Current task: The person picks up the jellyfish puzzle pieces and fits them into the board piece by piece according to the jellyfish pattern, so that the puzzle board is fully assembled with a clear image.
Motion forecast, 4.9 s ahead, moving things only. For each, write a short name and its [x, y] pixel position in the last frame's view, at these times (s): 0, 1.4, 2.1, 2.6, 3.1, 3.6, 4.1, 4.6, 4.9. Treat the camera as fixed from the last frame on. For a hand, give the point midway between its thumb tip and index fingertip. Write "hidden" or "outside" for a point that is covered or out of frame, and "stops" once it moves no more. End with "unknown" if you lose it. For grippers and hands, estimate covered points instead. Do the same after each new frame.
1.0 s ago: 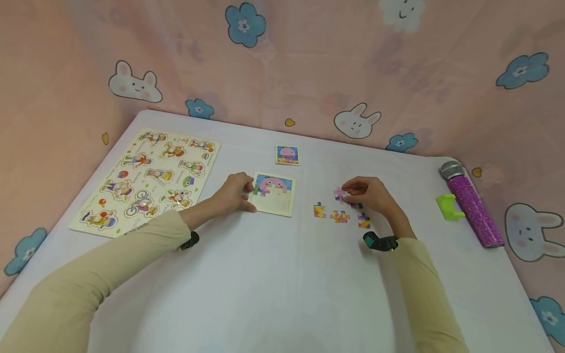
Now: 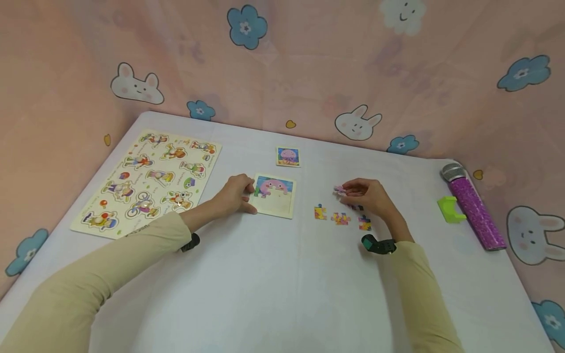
pink and purple jigsaw piece: [340, 189] [343, 187] [339, 183] [324, 185] [309, 188] [293, 190] [277, 193] [273, 194] [273, 194]
right hand: [350, 193] [355, 187] [352, 185] [338, 187] [323, 188] [307, 190] [292, 190] [286, 193] [286, 194]

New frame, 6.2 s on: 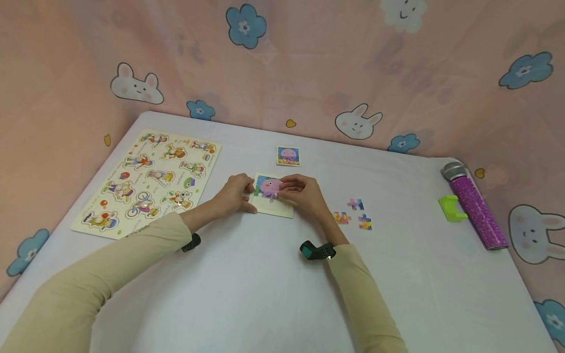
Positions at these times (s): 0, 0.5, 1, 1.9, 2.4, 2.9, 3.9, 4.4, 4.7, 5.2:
pink and blue jigsaw piece: [356, 204] [356, 204] [356, 204] [356, 205] [355, 203] [357, 199] [341, 193] [323, 192] [313, 190] [297, 192]
right hand: [288, 188] [304, 184] [334, 184] [369, 201] [368, 201] [372, 198] [355, 194] [339, 192] [327, 190] [314, 192]

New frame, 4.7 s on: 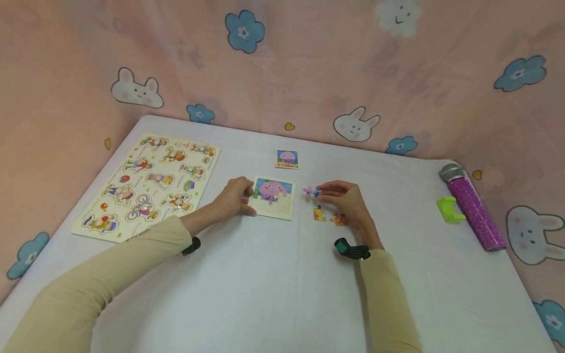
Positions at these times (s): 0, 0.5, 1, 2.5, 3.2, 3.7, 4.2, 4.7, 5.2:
pink and blue jigsaw piece: [312, 192] [296, 194] [285, 197] stops
right hand: [326, 192] [313, 194] [300, 197] [298, 197] [297, 196] [295, 197] [295, 198] [297, 196] [323, 194]

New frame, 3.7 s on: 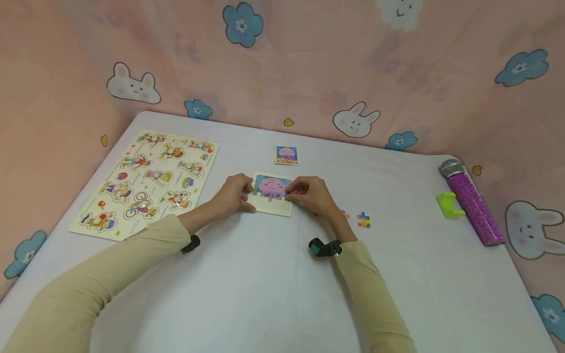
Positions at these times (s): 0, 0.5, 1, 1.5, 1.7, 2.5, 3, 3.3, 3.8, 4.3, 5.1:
yellow corner jigsaw piece: [319, 211] [319, 211] [319, 211] [319, 211] [319, 211] [317, 211] [317, 205] [314, 205] [303, 203] [285, 199] [259, 201]
right hand: [295, 194] [294, 195] [296, 193] [323, 191] [331, 200] [330, 212] [331, 206] [328, 205] [317, 202] [298, 198] [273, 200]

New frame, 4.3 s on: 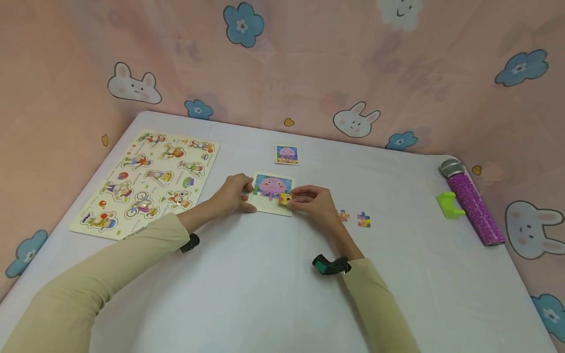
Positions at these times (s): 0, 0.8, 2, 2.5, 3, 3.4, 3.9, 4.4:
yellow corner jigsaw piece: [285, 199] [260, 201] stops
right hand: [298, 197] [274, 200] [268, 196] [273, 194] [301, 194] [330, 198] [352, 213] [351, 211]

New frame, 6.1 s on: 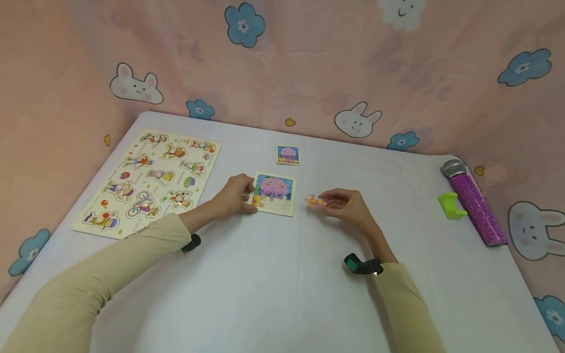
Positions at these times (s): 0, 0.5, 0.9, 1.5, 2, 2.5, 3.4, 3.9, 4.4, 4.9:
orange and pink jigsaw piece: [315, 201] [295, 200] [279, 201] [272, 201] stops
right hand: [329, 203] [309, 201] [293, 202] [283, 203] [284, 202] [282, 198] [299, 194] [331, 195] [370, 201] [377, 218]

